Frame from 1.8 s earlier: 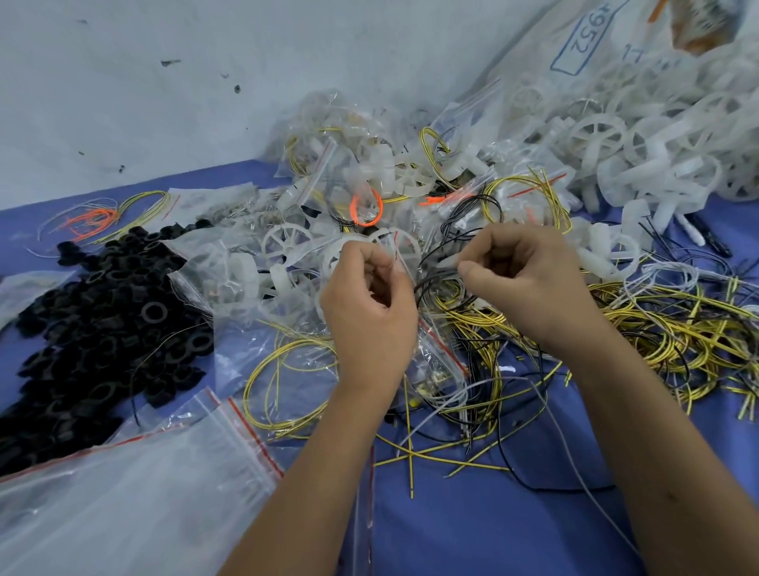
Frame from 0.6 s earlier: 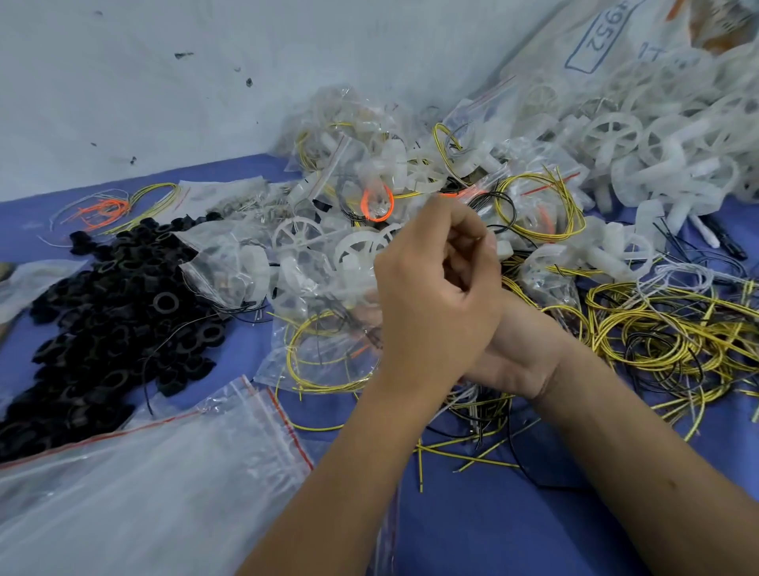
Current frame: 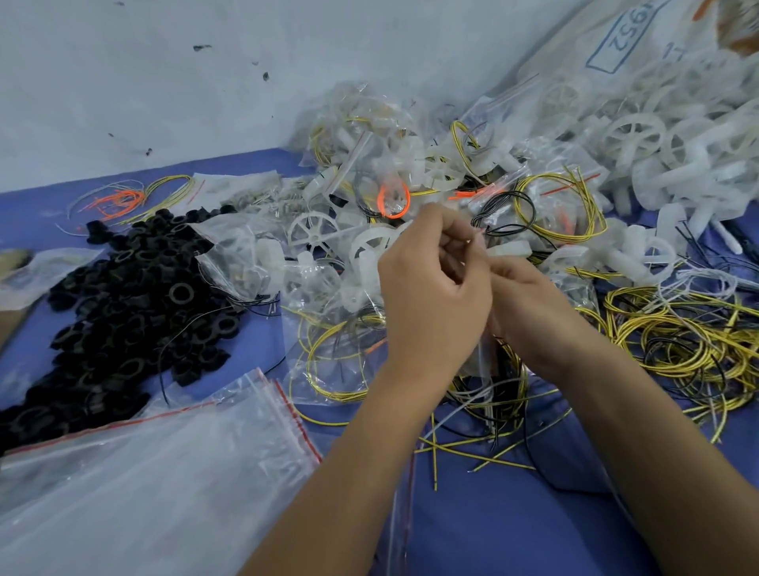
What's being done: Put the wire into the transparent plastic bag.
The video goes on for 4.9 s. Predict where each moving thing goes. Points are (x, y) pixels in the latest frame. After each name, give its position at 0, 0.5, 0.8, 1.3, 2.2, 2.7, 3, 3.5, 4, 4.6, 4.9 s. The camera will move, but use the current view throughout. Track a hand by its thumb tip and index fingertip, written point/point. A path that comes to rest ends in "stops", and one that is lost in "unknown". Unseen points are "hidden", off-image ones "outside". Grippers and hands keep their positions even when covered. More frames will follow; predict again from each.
transparent zip bag with red strip: (350, 344) (339, 346) (338, 347) (332, 340) stops
black and grey wire coil: (342, 344) (336, 349) (332, 350) (320, 346) (321, 348) (321, 346) (324, 347) (320, 348) stops
orange wire coil: (394, 201) (394, 201) (394, 201) (394, 201) (394, 201) (394, 201) (394, 201) (394, 214) (407, 225) (430, 201) (433, 134)
small clear packet of parts: (377, 169) (377, 169) (377, 169) (377, 169) (409, 154) (461, 148) (478, 203) (460, 270) stops
left hand: (472, 236)/(467, 241) (428, 248)/(423, 254) (427, 260)/(418, 270) (423, 271)/(417, 281) (422, 275)/(419, 280) (423, 275)/(418, 280) (434, 273)/(431, 277) (421, 279)/(417, 275) stops
right hand: (452, 271)/(436, 294) (460, 243)/(407, 287) (436, 262)/(444, 311) (435, 189)/(419, 188) (409, 170)/(415, 180) (466, 140)/(461, 150) (495, 199)/(495, 200) (411, 199)/(389, 202) (449, 212)/(419, 224) (436, 212)/(437, 209) (451, 128)/(452, 136)

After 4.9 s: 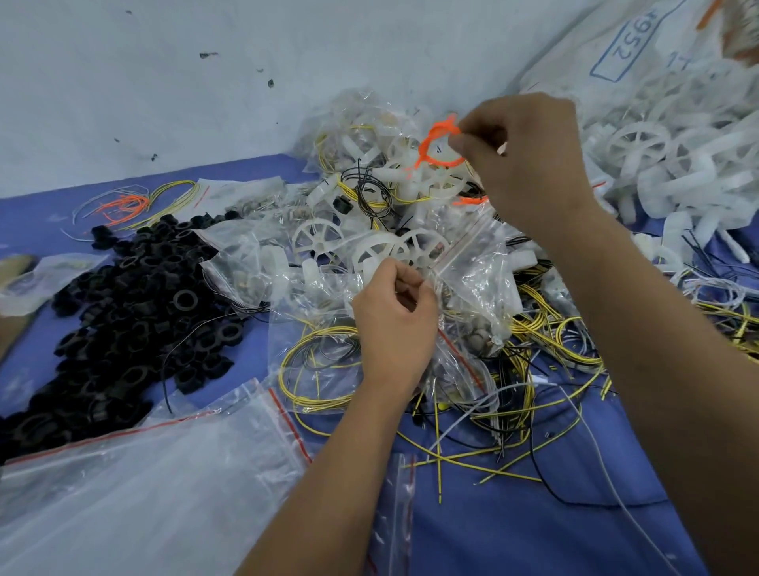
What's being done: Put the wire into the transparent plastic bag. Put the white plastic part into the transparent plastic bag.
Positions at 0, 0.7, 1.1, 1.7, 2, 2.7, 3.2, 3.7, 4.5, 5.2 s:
transparent zip bag with red strip: (336, 350) (329, 355) (340, 358) (357, 343) (348, 347) (335, 352) (338, 353) (339, 351) (341, 349) (338, 344)
black and grey wire coil: (323, 359) (323, 363) (329, 363) (339, 358) (334, 362) (323, 364) stops
orange wire coil: (440, 145) (472, 287) (439, 309) (386, 345) (374, 354) (359, 350) (362, 349) (363, 346) stops
small clear packet of parts: (478, 273) (478, 273) (478, 273) (478, 273) (478, 273) (498, 276) (496, 283) (482, 248) (506, 234) (468, 247)
left hand: (426, 283)/(423, 286) (397, 265)/(395, 271) (436, 253)/(432, 258) (487, 260)/(481, 263) (472, 247)/(465, 251) (465, 292)/(442, 306) (461, 281)/(455, 288) (480, 275)/(461, 281) (441, 270)/(427, 282) (419, 265)/(422, 287)
right hand: (457, 138)/(458, 146) (486, 253)/(487, 254) (443, 305)/(432, 306) (452, 321)/(427, 296) (442, 326)/(426, 324) (470, 292)/(509, 244) (511, 266)/(500, 262) (488, 248)/(486, 225) (524, 222)/(531, 217) (486, 246)/(471, 235)

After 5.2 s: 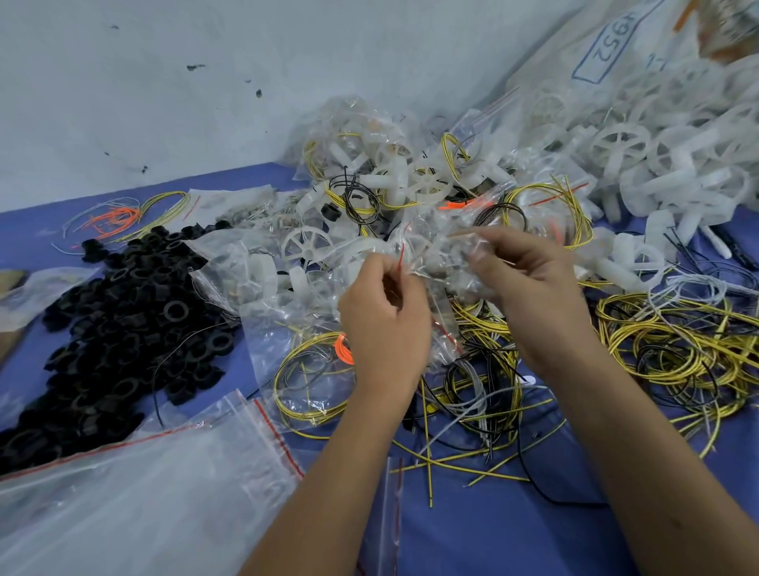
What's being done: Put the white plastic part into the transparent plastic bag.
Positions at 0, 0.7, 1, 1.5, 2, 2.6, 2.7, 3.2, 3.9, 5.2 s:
transparent zip bag with red strip: (326, 350) (330, 349) (339, 350) (331, 351) (339, 347) (356, 331) (358, 326) (341, 351) (329, 351) (334, 347)
orange wire coil: (343, 349) (349, 347) (360, 352) (361, 351) (362, 349) (378, 346) (374, 349) (356, 369) (339, 366) (339, 360)
small clear packet of parts: (445, 252) (429, 254) (438, 263) (452, 278) (433, 274) (367, 295) (371, 296) (343, 334) (313, 335) (327, 329)
left hand: (404, 269)/(408, 291) (444, 271)/(445, 283) (465, 277)/(465, 288) (349, 263)/(362, 279) (403, 256)/(407, 281) (483, 274)/(477, 280) (488, 271)/(484, 282) (440, 272)/(440, 290) (396, 276)/(402, 294) (429, 249)/(428, 273)
right hand: (469, 249)/(454, 239) (436, 293)/(413, 282) (438, 320)/(421, 320) (484, 270)/(514, 258) (435, 309)/(415, 308) (442, 311)/(431, 307) (440, 325)/(425, 320) (436, 293)/(419, 306) (362, 201)/(329, 210) (431, 316)/(437, 328)

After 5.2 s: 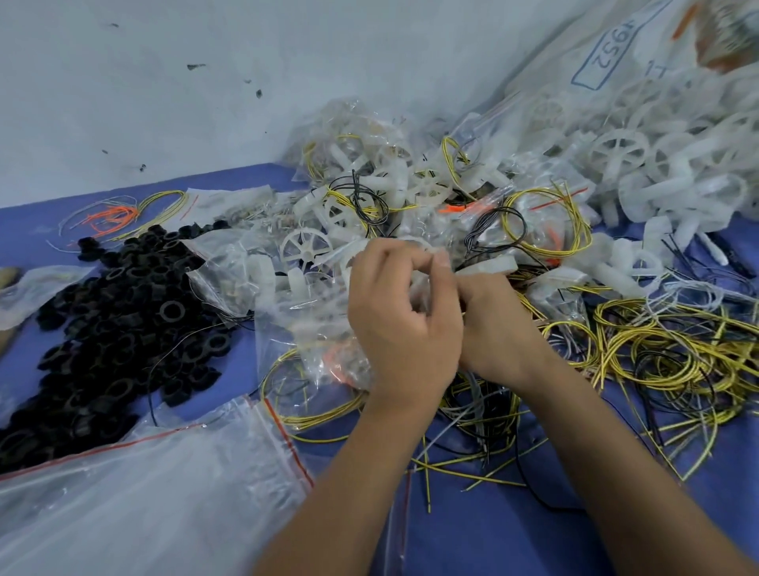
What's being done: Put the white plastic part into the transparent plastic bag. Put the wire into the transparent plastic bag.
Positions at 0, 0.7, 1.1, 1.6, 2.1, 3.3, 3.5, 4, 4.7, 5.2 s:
transparent zip bag with red strip: (332, 350) (342, 353) (338, 355) (337, 359) (336, 360) (331, 351) (321, 356) (317, 378) (321, 372) (380, 369)
orange wire coil: (337, 363) (349, 365) (342, 361) (339, 360) (338, 361) (339, 352) (327, 362) (316, 414) (345, 416) (366, 418)
small clear packet of parts: (326, 333) (342, 331) (328, 337) hidden hidden hidden hidden hidden hidden hidden
white plastic wheel: (489, 267) (489, 267) (489, 267) (494, 262) (478, 251) (354, 321) (338, 337) (296, 372) (289, 366) (289, 369)
white plastic wheel: (407, 254) (407, 254) (407, 254) (407, 254) (407, 254) (407, 254) (407, 254) (407, 254) (442, 244) (454, 272)
left hand: (428, 253)/(428, 277) (461, 267)/(467, 271) (402, 269)/(413, 294) (415, 285)/(409, 304) (403, 270)/(402, 296) (456, 261)/(455, 269) (442, 255)/(441, 266) (390, 270)/(389, 284) (390, 258)/(398, 267) (386, 254)/(384, 276)
right hand: (430, 319)/(435, 332) (434, 307)/(436, 323) (524, 245)/(516, 237) (490, 249)/(505, 237) (505, 230)/(503, 239) (438, 315)/(432, 325) (439, 342)/(399, 344) (431, 296)/(435, 324) (468, 221)/(463, 213) (472, 254)/(468, 263)

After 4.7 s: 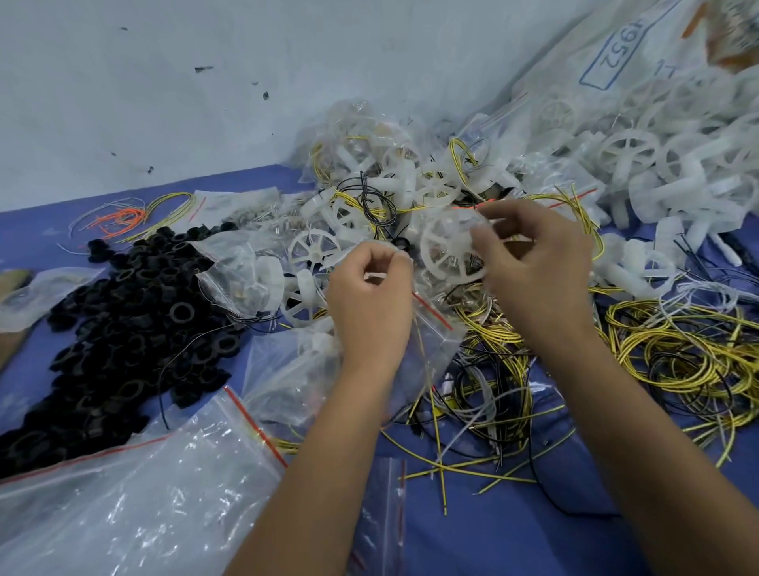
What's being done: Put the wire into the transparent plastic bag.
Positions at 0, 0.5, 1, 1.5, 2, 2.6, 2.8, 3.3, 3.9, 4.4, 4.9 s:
transparent zip bag with red strip: (332, 374) (391, 371) (399, 363) (398, 351) (397, 368) (403, 372) (396, 379) (406, 315) (431, 326) (447, 340) (443, 361)
orange wire coil: (356, 418) (377, 420) (376, 422) (365, 412) (364, 415) (378, 438) (366, 444) (410, 369) (449, 359) (466, 390) (504, 378)
white plastic wheel: (306, 368) (306, 371) (302, 373) hidden hidden hidden hidden (362, 321) (390, 326) (408, 370) (404, 425)
white plastic wheel: (455, 246) (467, 274) (430, 346) (390, 354) (409, 387) (416, 371) (396, 382) (442, 320) (462, 313) (485, 345) (477, 385)
left hand: (401, 259)/(409, 268) (398, 255)/(395, 277) (433, 247)/(430, 264) (402, 254)/(417, 246) (406, 279)/(431, 274) (414, 277)/(427, 290) (417, 305)/(425, 295) (370, 228)/(367, 222) (363, 221)/(383, 245) (420, 287)/(448, 288) (398, 298)/(447, 309)
right hand: (479, 222)/(475, 214) (483, 255)/(479, 265) (432, 311)/(436, 316) (429, 335)/(431, 311) (421, 361)/(426, 365) (426, 340)/(450, 347) (434, 341)/(414, 341) (552, 209)/(472, 230) (499, 246)/(472, 247) (516, 199)/(487, 235) (465, 223)/(467, 236)

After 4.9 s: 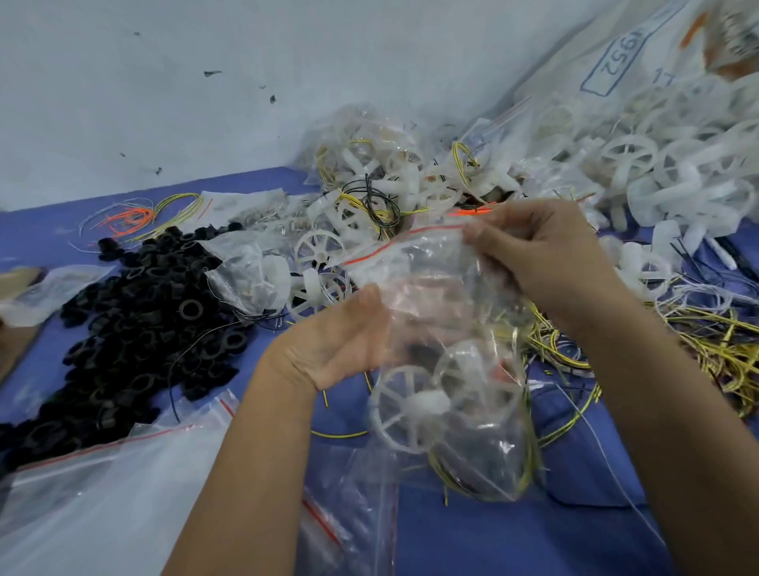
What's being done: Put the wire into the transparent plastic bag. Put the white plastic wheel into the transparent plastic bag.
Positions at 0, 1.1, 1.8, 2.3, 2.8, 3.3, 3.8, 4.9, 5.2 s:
transparent zip bag with red strip: (445, 356) (462, 398) (468, 410) stops
orange wire coil: (503, 373) (496, 391) (482, 430) (482, 427) (482, 428) stops
white plastic wheel: (409, 409) (427, 453) stops
white plastic wheel: (477, 378) (479, 391) (463, 393) stops
left hand: (403, 294)/(449, 307) (369, 313)/(356, 293) (448, 285)/(449, 283) (446, 285)/(445, 286) (445, 286)/(445, 287) (429, 281)/(430, 280) (439, 285)/(441, 284) (428, 287)/(426, 287) (420, 289)/(421, 289)
right hand: (467, 224)/(468, 237) (485, 253)/(489, 248) (457, 278)/(455, 273) (456, 280)/(454, 277) (451, 285)/(451, 286) (459, 275)/(462, 280) (450, 284)/(450, 286) stops

